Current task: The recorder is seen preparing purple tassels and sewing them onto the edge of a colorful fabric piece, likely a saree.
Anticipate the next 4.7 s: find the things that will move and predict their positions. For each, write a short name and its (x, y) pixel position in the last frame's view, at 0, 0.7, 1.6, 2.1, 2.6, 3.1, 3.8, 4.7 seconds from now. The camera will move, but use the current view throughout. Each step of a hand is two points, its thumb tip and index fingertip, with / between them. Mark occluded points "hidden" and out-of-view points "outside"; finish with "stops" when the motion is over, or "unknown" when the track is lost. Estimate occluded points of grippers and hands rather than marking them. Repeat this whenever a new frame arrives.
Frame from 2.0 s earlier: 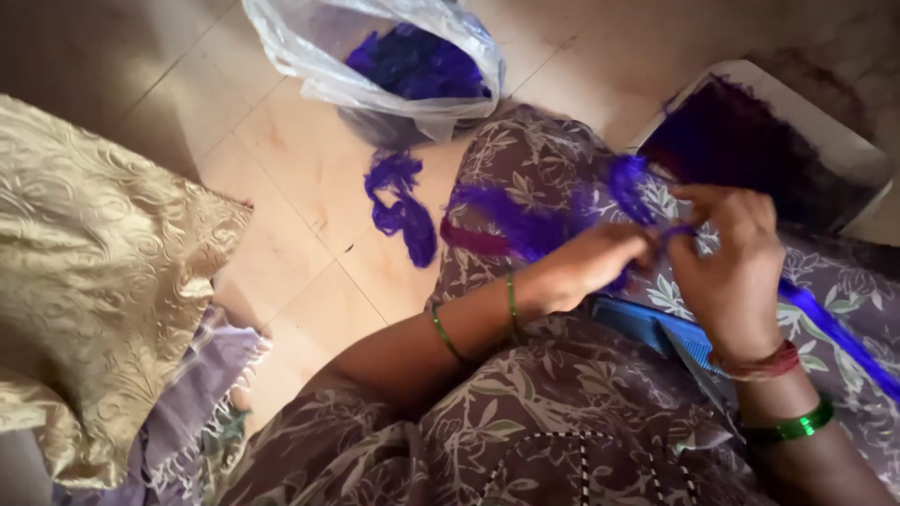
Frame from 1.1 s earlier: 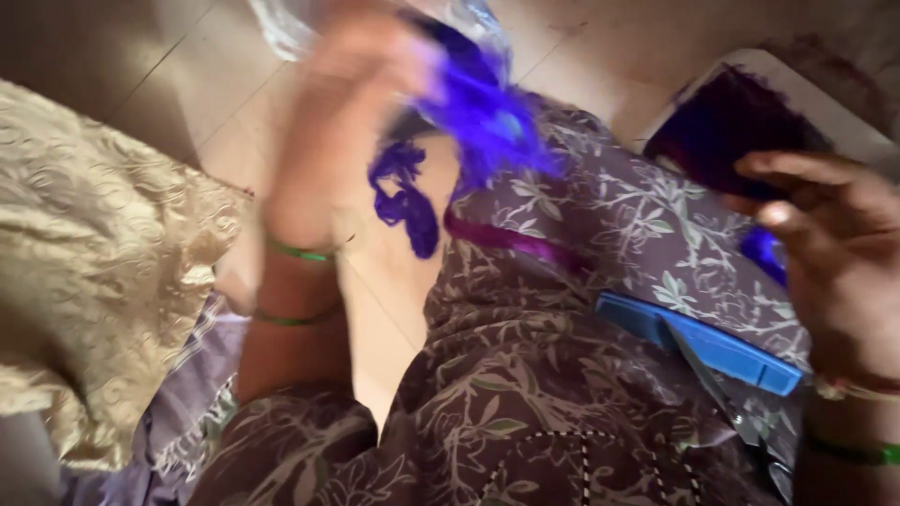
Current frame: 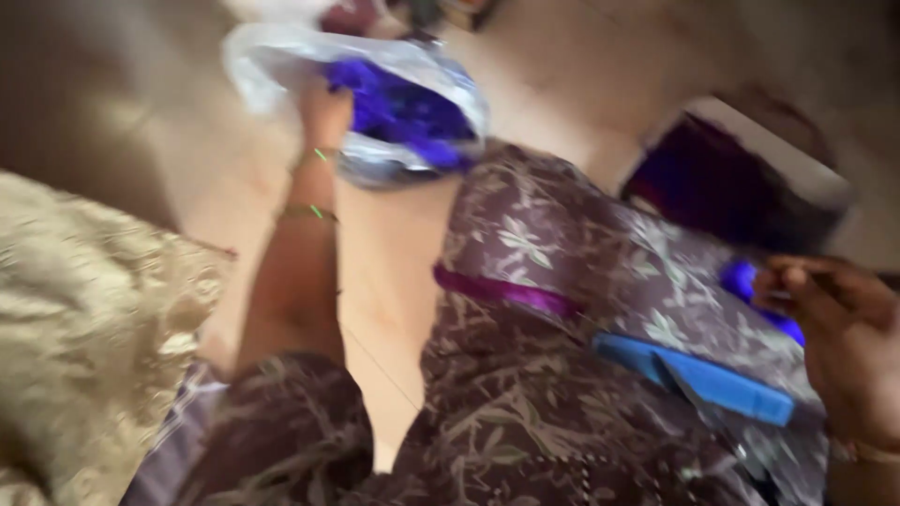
long purple silk thread strand: (766, 302) (812, 369) (890, 439) outside (873, 418) (867, 403) (849, 394) (840, 387)
blue plastic comb: (692, 377) (692, 377) (692, 377) (654, 371) outside (882, 422) (830, 409) outside
left hand: (349, 98)/(342, 93) (753, 327)/(769, 306) (818, 379)/(797, 365) (865, 383)/(839, 370) (813, 352)/(811, 344) (802, 344)/(800, 336) (772, 333)/(770, 327) (745, 321)/(742, 315)
right hand: (795, 279)/(780, 275) (861, 444)/(898, 418) outside (734, 423)/(724, 397) outside outside outside outside

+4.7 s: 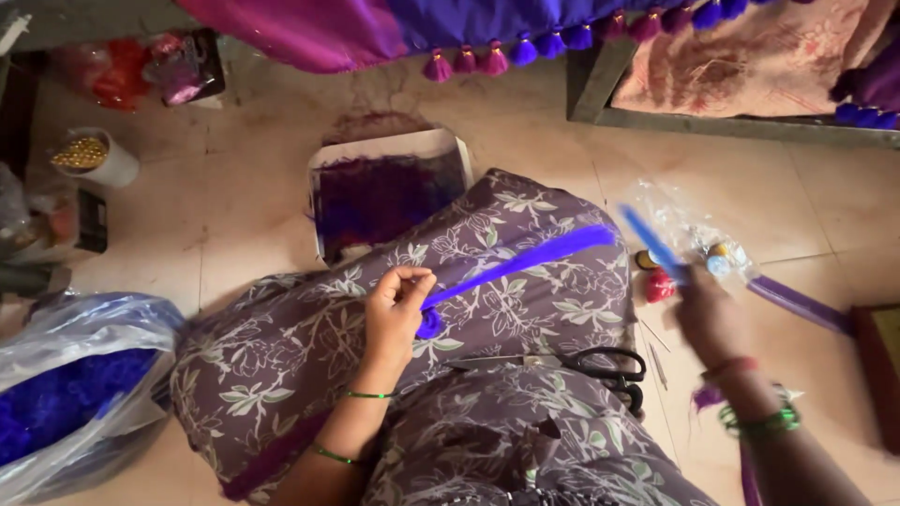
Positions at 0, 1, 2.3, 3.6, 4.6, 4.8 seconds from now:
long purple silk thread strand: (513, 263) (378, 260) (432, 233) (415, 217) (494, 248) (419, 291)
blue plastic comb: (661, 253) (439, 351) stops
black-handled scissors: (560, 364) (560, 364) (601, 398) (560, 332) (514, 318) (514, 318)
left hand: (434, 280)/(430, 277) (255, 247)/(266, 245) (437, 228)/(426, 231) (426, 221)/(419, 222) (491, 254)/(488, 256) (554, 371)/(565, 359)
right hand: (681, 297)/(677, 280) (516, 243)/(507, 251) (645, 432)/(615, 394) (567, 369)/(572, 351) (641, 334)/(635, 314) (665, 292)/(670, 303)

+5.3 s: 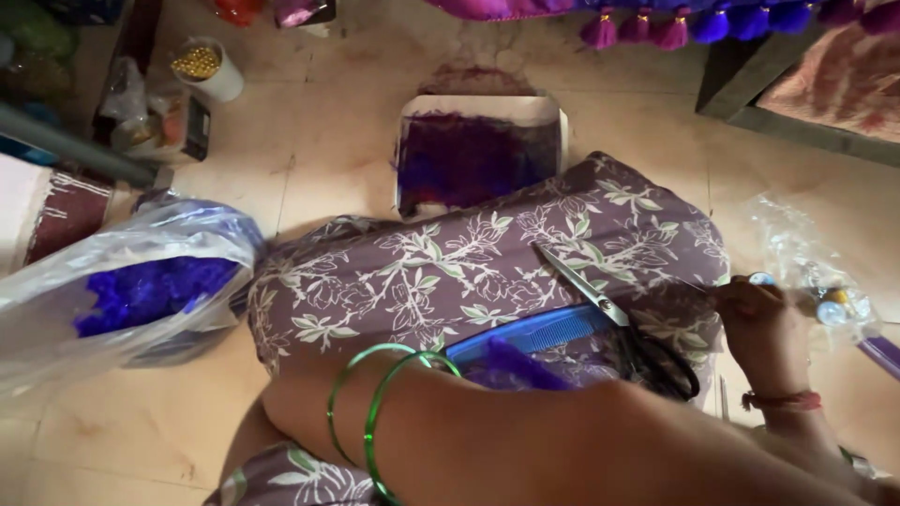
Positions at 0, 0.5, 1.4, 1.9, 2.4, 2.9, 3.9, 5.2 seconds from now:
long purple silk thread strand: (517, 365) (520, 263) (510, 306) (506, 317) (512, 309) (522, 287) (507, 325) (559, 294)
sewing needle: hidden (589, 274) (574, 268) (580, 262) (575, 270) (577, 275) (570, 281) (584, 324)
left hand: (685, 304)/(703, 282) (570, 263)/(576, 248) (560, 262)/(562, 259) (555, 258)/(558, 255) (560, 266)/(560, 260) (564, 272)/(562, 268) (558, 277)/(566, 270) (576, 313)/(573, 296)
right hand: (716, 299)/(718, 293) (605, 297)/(607, 290) (582, 304)/(587, 286) (591, 303)/(592, 288) (584, 304)/(585, 284) (587, 310)/(591, 292) (582, 312)/(584, 297) (586, 296)/(594, 284)

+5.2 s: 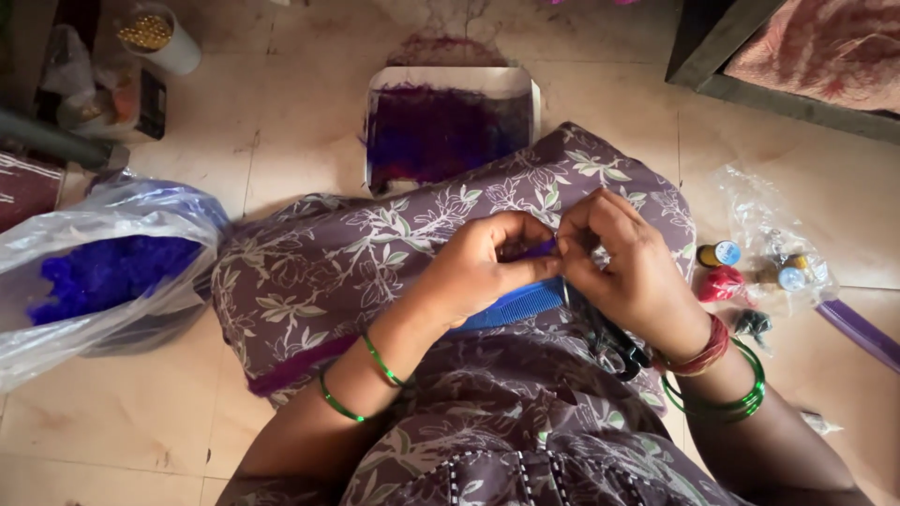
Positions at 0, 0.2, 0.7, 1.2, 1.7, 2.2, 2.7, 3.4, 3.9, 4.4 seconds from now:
long purple silk thread strand: (540, 250) (542, 245) (540, 246) (541, 246) (550, 244) (578, 228) (580, 206) (500, 202) (457, 214) (521, 207)
sewing needle: (564, 278) (560, 266) (552, 269) (562, 245) (564, 242) (547, 259) (525, 281) (392, 235) hidden hidden
left hand: (556, 269)/(554, 253) (560, 262)/(560, 253) (558, 257)/(552, 255) (559, 254)/(554, 245) (554, 248)/(552, 237) (552, 255)/(554, 240) (520, 233)/(518, 235) (402, 190)/(386, 182) (496, 160)/(484, 175) (484, 160)/(475, 169)
right hand: (567, 250)/(574, 237) (573, 247)/(568, 236) (564, 243)/(564, 238) (570, 240)/(564, 234) (570, 239)/(565, 235) (640, 201)/(641, 191) (706, 177)/(698, 169) (623, 212)/(612, 218) (544, 212)/(552, 188) (576, 173)/(576, 160)

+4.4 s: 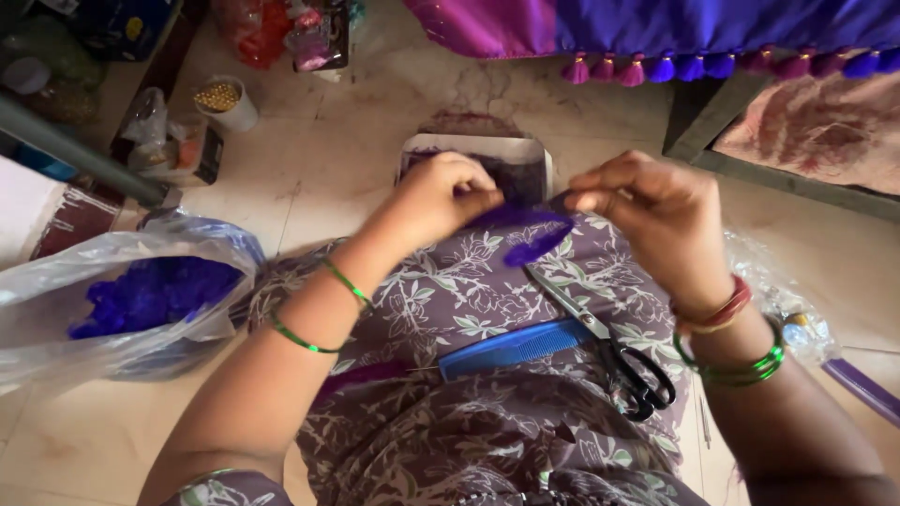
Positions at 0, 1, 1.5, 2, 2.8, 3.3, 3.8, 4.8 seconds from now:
long purple silk thread strand: (532, 232) (763, 209) (652, 282) (645, 282) (647, 287) (605, 269) (594, 208) (596, 211)
blue plastic comb: (515, 349) (468, 344) (662, 258) (793, 240) (691, 263) (773, 297) (508, 362) (508, 362)
left hand: (499, 192)/(491, 200) (807, 171)/(809, 169) (606, 312)/(606, 317) (574, 285)/(573, 289) (567, 304)/(565, 307) (541, 248)/(541, 244) (645, 167)/(640, 154) (636, 177)/(623, 191)
right hand: (579, 202)/(579, 190) (523, 361)/(491, 328) (696, 315)/(688, 273) (760, 304)/(768, 287) (743, 327)/(729, 321) (781, 342)/(776, 331) (683, 141)/(688, 113) (670, 80)/(666, 68)

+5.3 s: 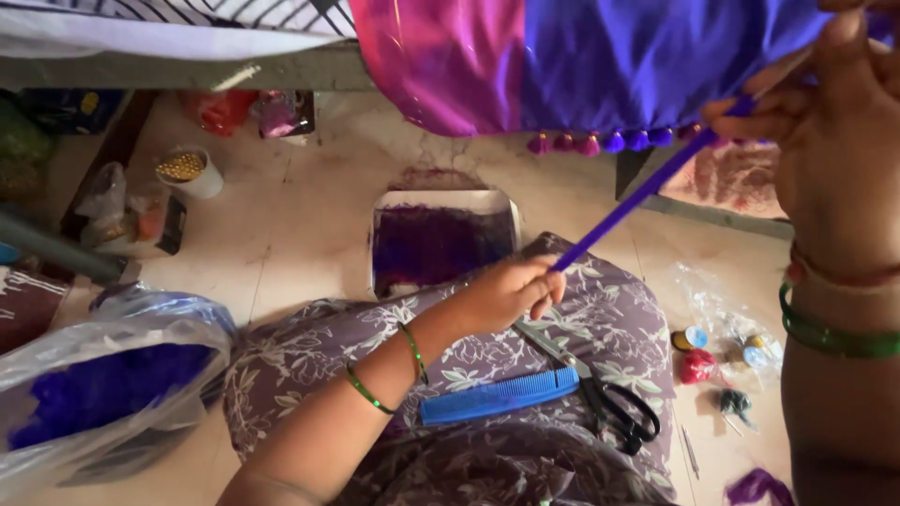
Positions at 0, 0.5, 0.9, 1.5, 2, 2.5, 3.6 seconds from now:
long purple silk thread strand: (647, 190) (562, 266) (512, 255) (507, 257) (506, 244) (504, 229) (596, 117)
sewing needle: (780, 77) hidden hidden hidden hidden hidden (747, 25)
pink and blue tasselled saree: (591, 67) (591, 67) (587, 62) (582, 71) (590, 29) (570, 49) (571, 65)
left hand: (556, 280)/(552, 300) (521, 164)/(517, 199) (513, 209)/(522, 209) (508, 214)/(502, 254) (524, 210)/(541, 222) (513, 187)/(530, 200) (506, 188)/(529, 197)
right hand: (847, 39)/(795, 59) (577, 241)/(572, 231) (551, 217)/(545, 225) (534, 222)/(530, 218) (583, 178)/(588, 158) (529, 188)/(529, 179) (817, 23)/(768, 41)

